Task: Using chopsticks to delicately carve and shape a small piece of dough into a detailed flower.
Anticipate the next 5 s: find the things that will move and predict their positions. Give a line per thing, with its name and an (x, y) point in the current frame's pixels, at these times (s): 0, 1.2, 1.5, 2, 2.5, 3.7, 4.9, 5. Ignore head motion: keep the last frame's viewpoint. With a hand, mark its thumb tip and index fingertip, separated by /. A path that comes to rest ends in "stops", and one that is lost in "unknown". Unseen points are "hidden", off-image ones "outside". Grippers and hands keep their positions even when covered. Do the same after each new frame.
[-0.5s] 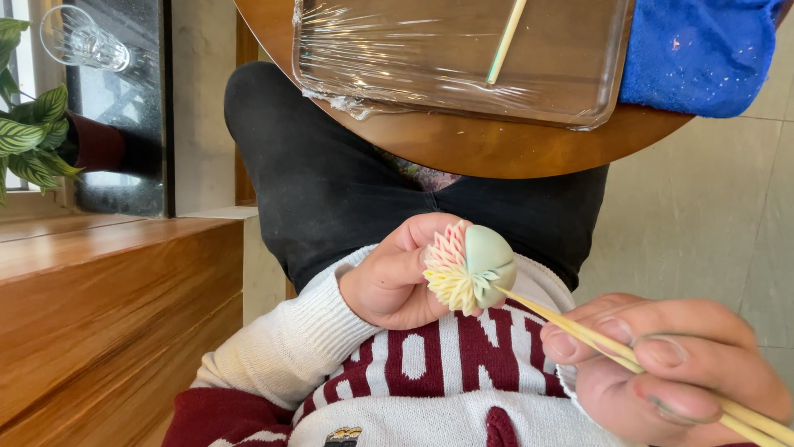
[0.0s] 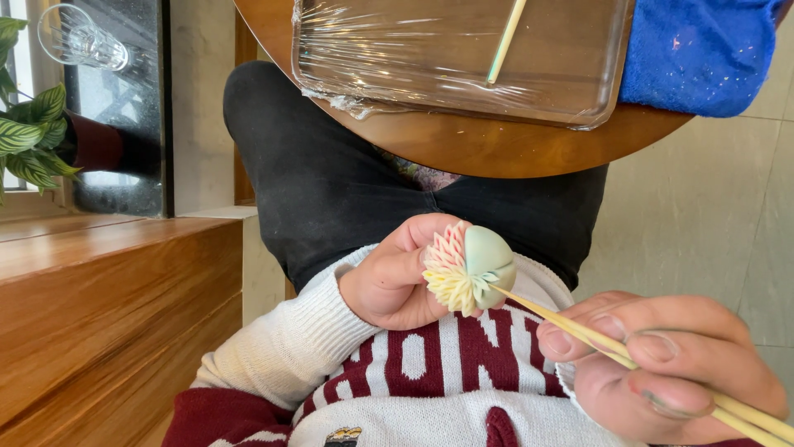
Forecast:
pastel dough flower: (470, 267) (428, 257) (424, 239) (447, 253) (448, 264) (447, 270) (446, 285) (447, 286)
pair of wooden chopsticks: (636, 361) (690, 291) (694, 245) (670, 276) (643, 284) (636, 282) stops
left hand: (438, 261)/(476, 244) (409, 258)/(435, 244) (400, 250)/(438, 214) (423, 261)/(448, 234) (421, 269)/(441, 236) (425, 278)/(446, 249) (420, 285)/(444, 261) (422, 286)/(446, 265)
right hand: (659, 379)/(637, 370) (733, 277)/(696, 272) (742, 228)/(704, 229) (729, 258)/(692, 270) (689, 258)/(637, 273) (671, 255)/(622, 270) (658, 260)/(620, 272) (660, 264)/(622, 275)

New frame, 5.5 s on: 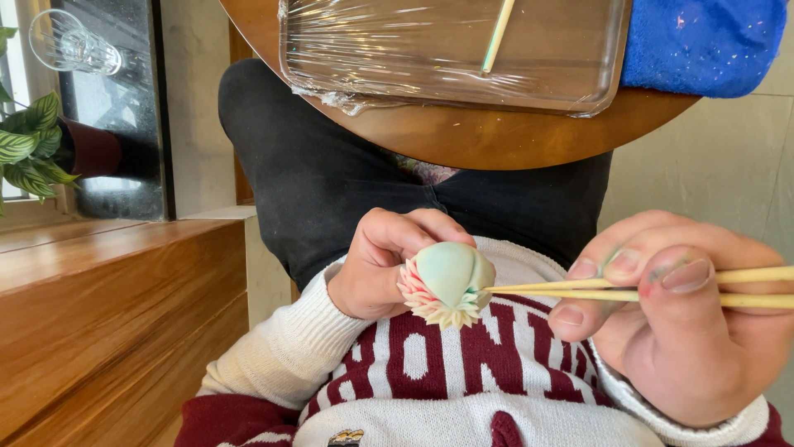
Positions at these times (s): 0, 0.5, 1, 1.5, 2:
pastel dough flower: (445, 283) (449, 270) (449, 267) (450, 263) (433, 233)
pair of wooden chopsticks: (640, 288) (645, 289) (646, 292) (650, 291) outside
left hand: (420, 285)/(446, 261) (420, 276)/(446, 247) (419, 271)/(441, 242) (420, 267)/(443, 240) (404, 249)/(429, 215)
right hand: (667, 262)/(630, 275) (691, 265)/(651, 278) (706, 266)/(651, 274) (724, 266)/(663, 277) outside

